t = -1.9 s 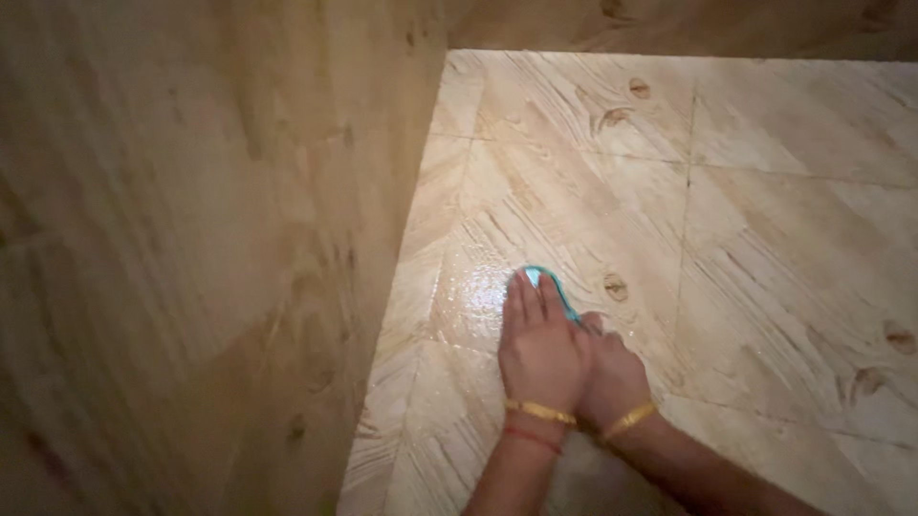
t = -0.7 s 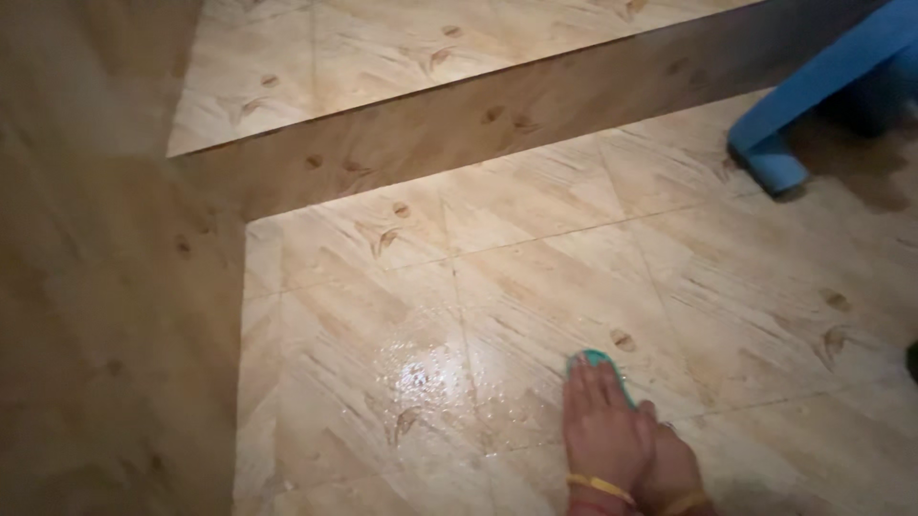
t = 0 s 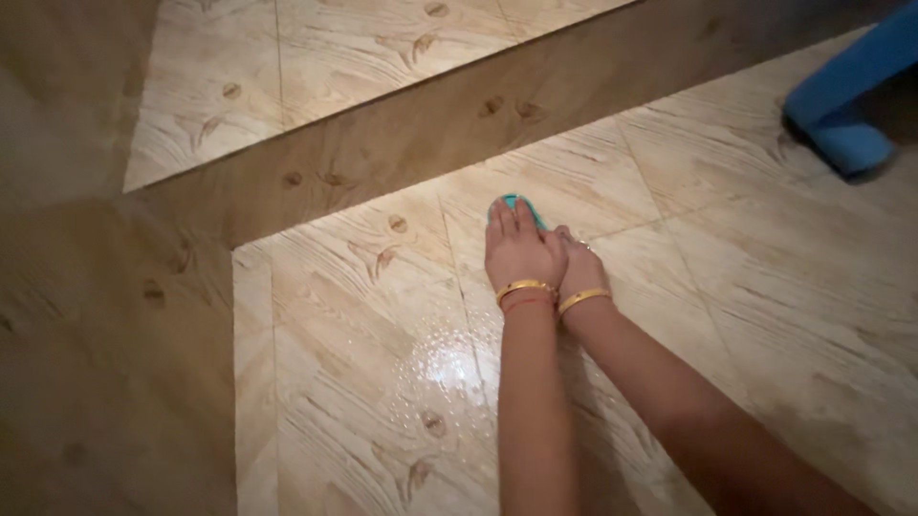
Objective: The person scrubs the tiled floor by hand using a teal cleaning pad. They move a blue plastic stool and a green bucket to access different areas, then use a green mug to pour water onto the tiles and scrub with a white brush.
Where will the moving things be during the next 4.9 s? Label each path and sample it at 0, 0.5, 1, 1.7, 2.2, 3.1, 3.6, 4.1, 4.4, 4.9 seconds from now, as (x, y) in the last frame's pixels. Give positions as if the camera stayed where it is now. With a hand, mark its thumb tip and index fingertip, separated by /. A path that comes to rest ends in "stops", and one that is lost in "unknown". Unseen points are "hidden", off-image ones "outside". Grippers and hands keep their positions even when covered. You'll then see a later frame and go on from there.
teal scrub brush: (518, 219) (561, 268) (712, 410) (701, 317) (857, 485) (811, 282) outside (906, 291) (905, 269) outside
left hand: (544, 229)/(518, 200) (602, 284)/(560, 247) (781, 462)/(718, 390) (753, 348)/(709, 293) outside/(873, 462) (858, 318)/(833, 262) outside outside outside outside
right hand: (545, 255)/(540, 240) (585, 324)/(582, 306) (720, 485)/(710, 449) (715, 379)/(715, 354) outside (818, 346)/(824, 333) outside (906, 355)/outside (911, 324)/outside outside

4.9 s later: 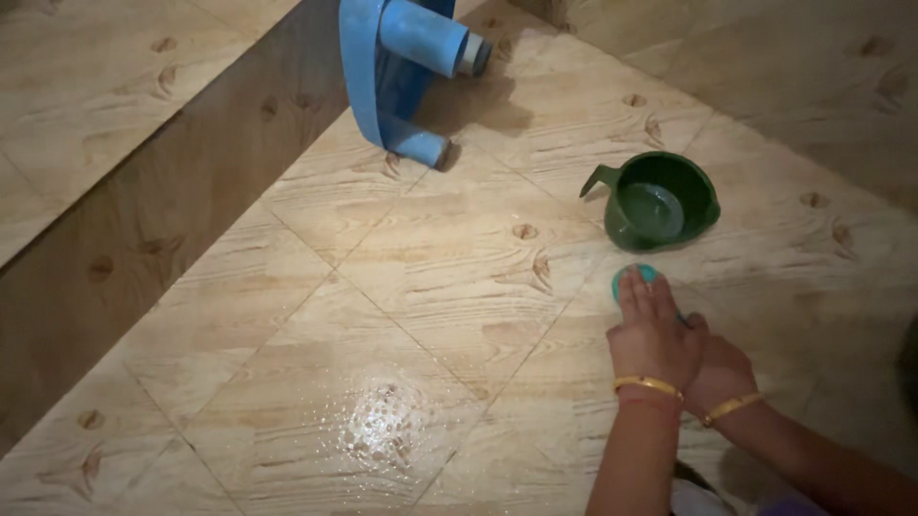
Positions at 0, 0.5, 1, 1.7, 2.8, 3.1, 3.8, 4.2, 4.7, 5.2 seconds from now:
teal scrub brush: (644, 292) (581, 209) (498, 219) (461, 276) (483, 354) (429, 352) (374, 295) (422, 436) (297, 371) (363, 354)
green plastic mug: (660, 202) (677, 188) (657, 192) stops
left hand: (697, 317)/(654, 274) (616, 227)/(586, 189) (543, 226)/(496, 199) (504, 293)/(457, 258) (523, 375)/(467, 339) (465, 371)/(413, 338) (416, 296)/(364, 279) (480, 433)/(408, 416) (344, 371)/(287, 359) (413, 356)/(353, 338)
right hand: (651, 362)/(673, 329) (603, 271)/(613, 246) (532, 265)/(541, 244) (495, 315)/(501, 306) (524, 412)/(522, 386) (472, 392)/(466, 377) (420, 337)/(422, 312) (473, 491)/(463, 467) (340, 393)/(349, 384) (410, 402)/(406, 371)

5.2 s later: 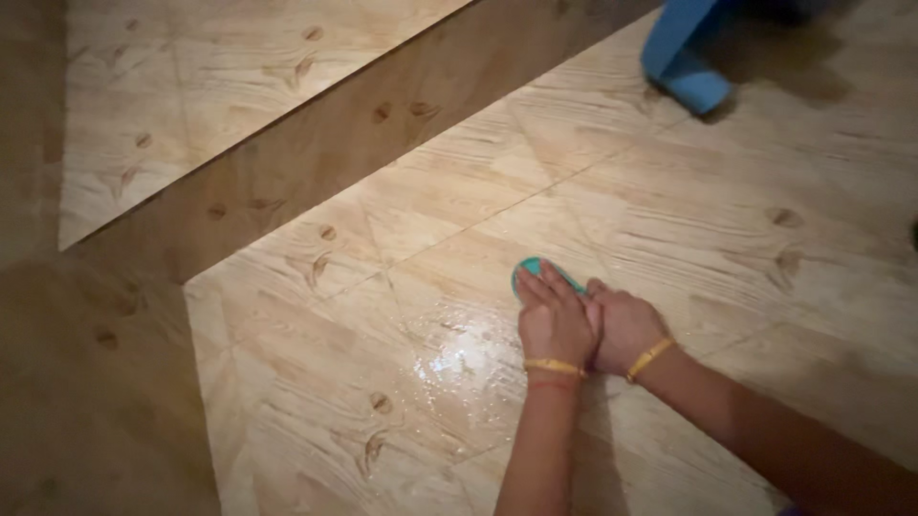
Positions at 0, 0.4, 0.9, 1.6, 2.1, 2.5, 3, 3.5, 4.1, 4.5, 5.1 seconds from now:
teal scrub brush: (545, 281) (711, 384) (814, 331) (833, 365) (820, 342) (711, 261) (740, 278) (755, 306) (749, 222) (740, 173) (664, 339)
green plastic mug: outside outside outside outside outside (895, 255) outside outside stops
left hand: (594, 301)/(541, 263) (719, 410)/(689, 343) (778, 364)/(754, 326) (793, 400)/(767, 354) (811, 383)/(795, 301) (744, 292)/(704, 241) (751, 318)/(731, 249) (753, 337)/(758, 279) (720, 255)/(710, 235) (718, 206)/(707, 180) (637, 376)/(632, 347)
right hand: (578, 342)/(581, 313) (740, 428)/(690, 372) (796, 412)/(764, 326) (836, 465)/(788, 366) outside (906, 313)/outside (898, 296)/outside outside (755, 285)/(725, 218) (759, 239)/(725, 177) (655, 393)/(640, 337)

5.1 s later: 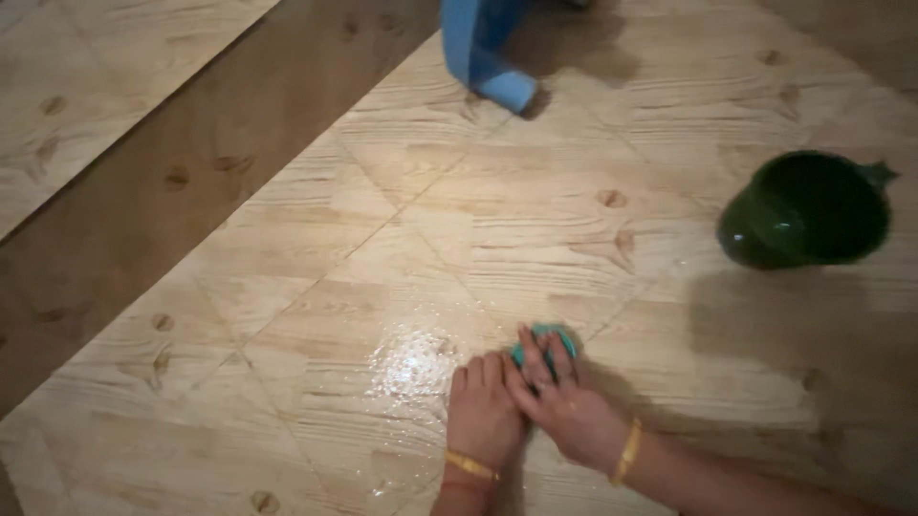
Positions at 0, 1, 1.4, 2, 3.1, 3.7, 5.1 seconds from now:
teal scrub brush: (539, 350) (447, 217) (413, 340) (284, 257) (199, 379) (298, 463) outside
left hand: (522, 393)/(512, 364) (448, 250)/(437, 237) (415, 381)/(396, 357) (291, 295)/(277, 278) (216, 410)/(210, 403) (328, 501)/(299, 484) outside
right hand: (542, 405)/(515, 355) (455, 248)/(427, 213) (431, 359)/(391, 338) (310, 275)/(274, 255) (230, 390)/(187, 384) (327, 477)/(281, 473) outside

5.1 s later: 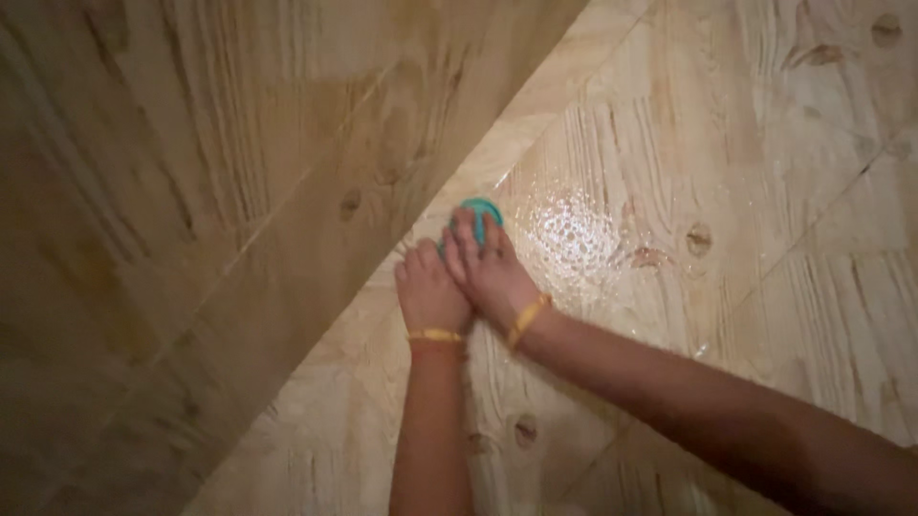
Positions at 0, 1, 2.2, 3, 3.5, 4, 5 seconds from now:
teal scrub brush: (469, 228) (647, 213) (762, 210) (726, 320) (741, 237) (760, 281) outside
left hand: (462, 260)/(450, 240) (617, 259)/(614, 236) (716, 243)/(711, 233) (712, 344)/(725, 302) (709, 264)/(713, 237) (728, 302)/(722, 288) (884, 217)/(890, 207)
right hand: (469, 268)/(453, 230) (644, 243)/(633, 204) (753, 230)/(761, 193) (726, 321)/(729, 310) (711, 264)/(720, 235) (739, 296)/(726, 262) (887, 225)/(887, 201)

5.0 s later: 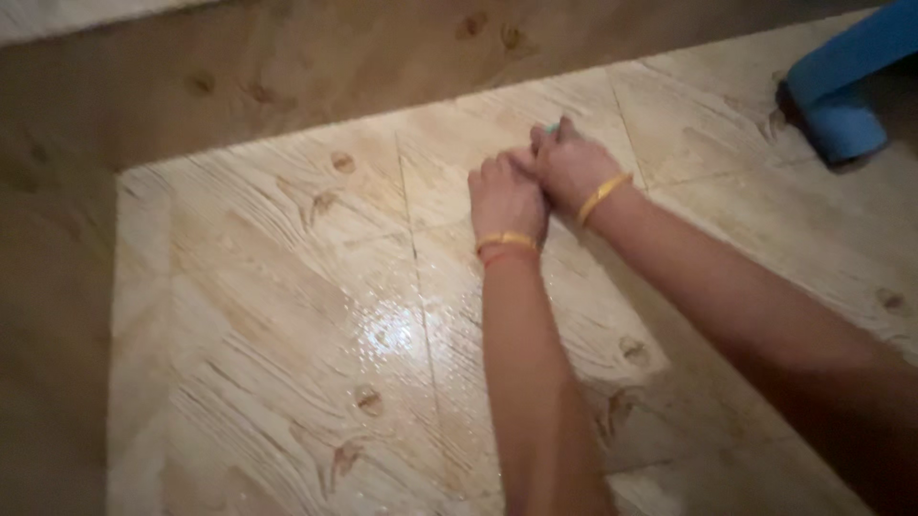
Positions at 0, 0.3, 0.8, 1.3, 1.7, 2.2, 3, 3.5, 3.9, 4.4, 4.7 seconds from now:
teal scrub brush: (549, 142) (628, 174) (709, 424) (744, 279) (748, 300) (779, 452) (872, 338) (896, 428) (917, 418) outside outside
left hand: (531, 176)/(528, 163) (607, 214)/(604, 189) (696, 453)/(696, 433) (709, 301)/(706, 290) (729, 331)/(727, 304) (761, 476)/(772, 443) (843, 355)/(858, 324) (866, 455)/outside (899, 451)/outside outside outside
right hand: (540, 175)/(523, 159) (612, 206)/(594, 181) (720, 471)/(705, 422) (740, 310)/(733, 275) (749, 336)/(737, 294) (766, 487)/(767, 448) (858, 402)/(860, 339) outside outside outside outside

